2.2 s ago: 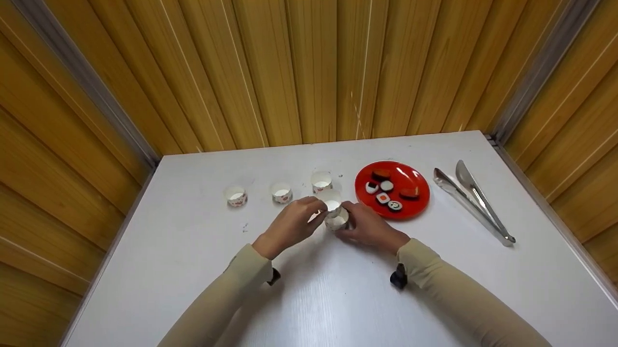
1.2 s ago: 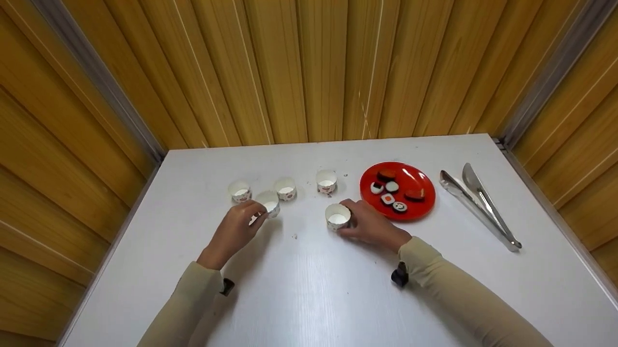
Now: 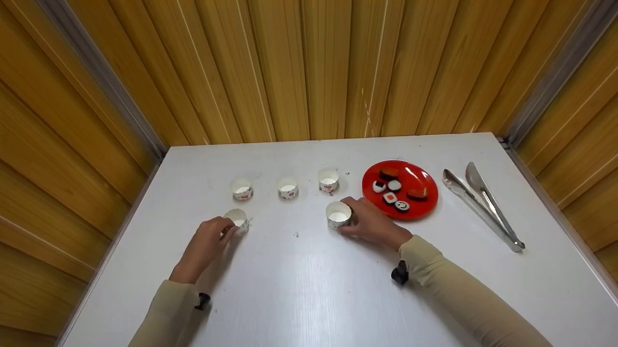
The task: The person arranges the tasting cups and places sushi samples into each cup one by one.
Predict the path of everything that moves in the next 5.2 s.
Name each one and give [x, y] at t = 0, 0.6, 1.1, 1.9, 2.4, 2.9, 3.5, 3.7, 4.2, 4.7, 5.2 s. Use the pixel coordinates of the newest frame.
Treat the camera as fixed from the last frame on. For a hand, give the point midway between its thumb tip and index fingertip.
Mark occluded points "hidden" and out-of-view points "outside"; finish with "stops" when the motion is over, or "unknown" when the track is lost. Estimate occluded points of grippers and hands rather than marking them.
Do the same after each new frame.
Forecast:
left hand: [241, 235] [241, 235] [242, 234] [271, 217] [301, 210] [331, 213] [344, 220] [346, 223] [343, 228] stops

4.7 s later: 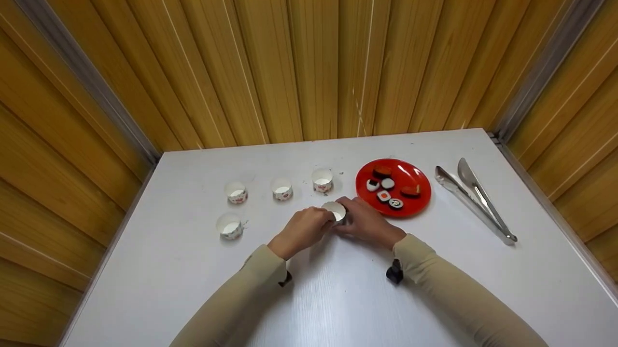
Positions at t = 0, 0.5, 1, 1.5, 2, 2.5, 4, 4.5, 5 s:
white floral paper cup: [334, 213] [334, 213] [332, 211] [320, 205] [295, 207] [278, 220] stops
left hand: [338, 228] [336, 228] [334, 225] [322, 217] [297, 220] [280, 232] [280, 233] [279, 232] [269, 221]

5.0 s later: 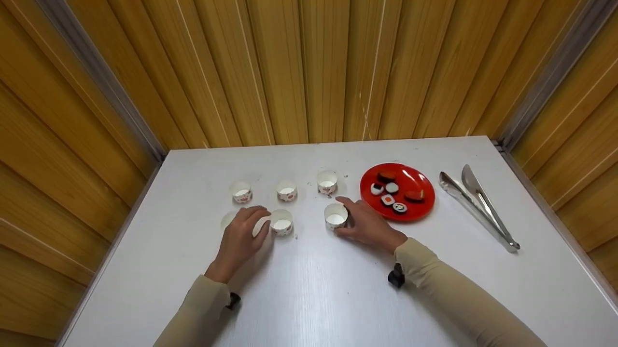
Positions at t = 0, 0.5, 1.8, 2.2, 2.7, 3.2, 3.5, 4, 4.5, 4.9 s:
left hand: [274, 221] [250, 212] [241, 223] stops
right hand: [340, 219] [345, 216] [420, 181] [441, 181] [459, 185] [467, 189] [470, 193] [474, 196] stops

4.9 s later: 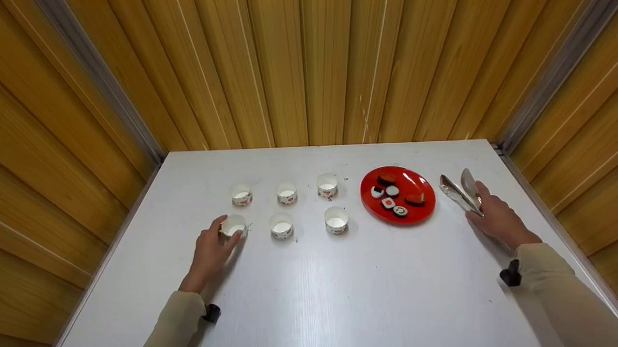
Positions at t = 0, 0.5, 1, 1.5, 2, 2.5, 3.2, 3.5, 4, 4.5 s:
metal serving tongs: [476, 203] [483, 197] [485, 194] [477, 194] [469, 197] [453, 202] [441, 204] [438, 207] [434, 205] [433, 205]
right hand: [477, 201] [486, 199] [488, 197] [475, 195] [461, 199] [451, 205] [440, 214] stops

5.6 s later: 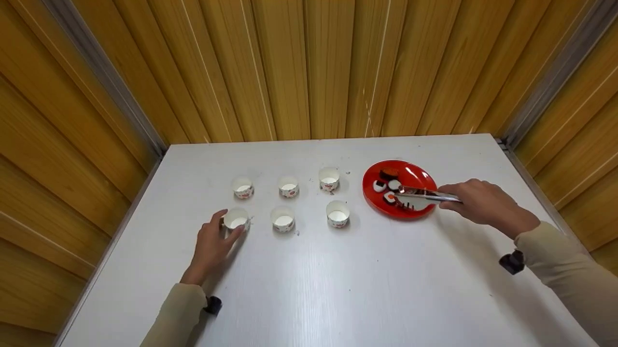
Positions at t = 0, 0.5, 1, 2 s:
metal serving tongs: [441, 197] [436, 194] [418, 189] [359, 184]
sushi roll with green swirl: [405, 197] [400, 194] [382, 189] [327, 187]
right hand: [444, 206] [441, 202] [424, 195] [366, 192]

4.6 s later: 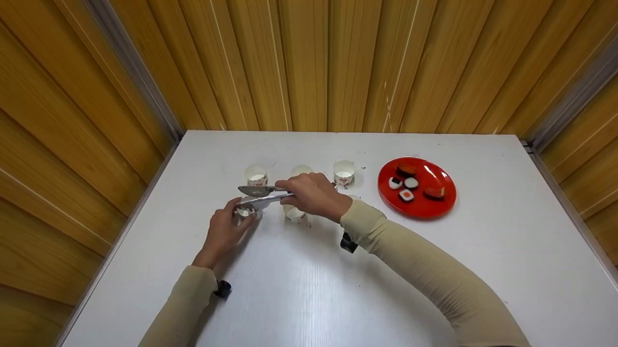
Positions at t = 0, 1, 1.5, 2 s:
metal serving tongs: [277, 195] [288, 188] [306, 182] [326, 174]
left hand: [254, 210] [253, 210] [254, 206] [266, 199]
right hand: [286, 202] [297, 195] [313, 190] [331, 181]

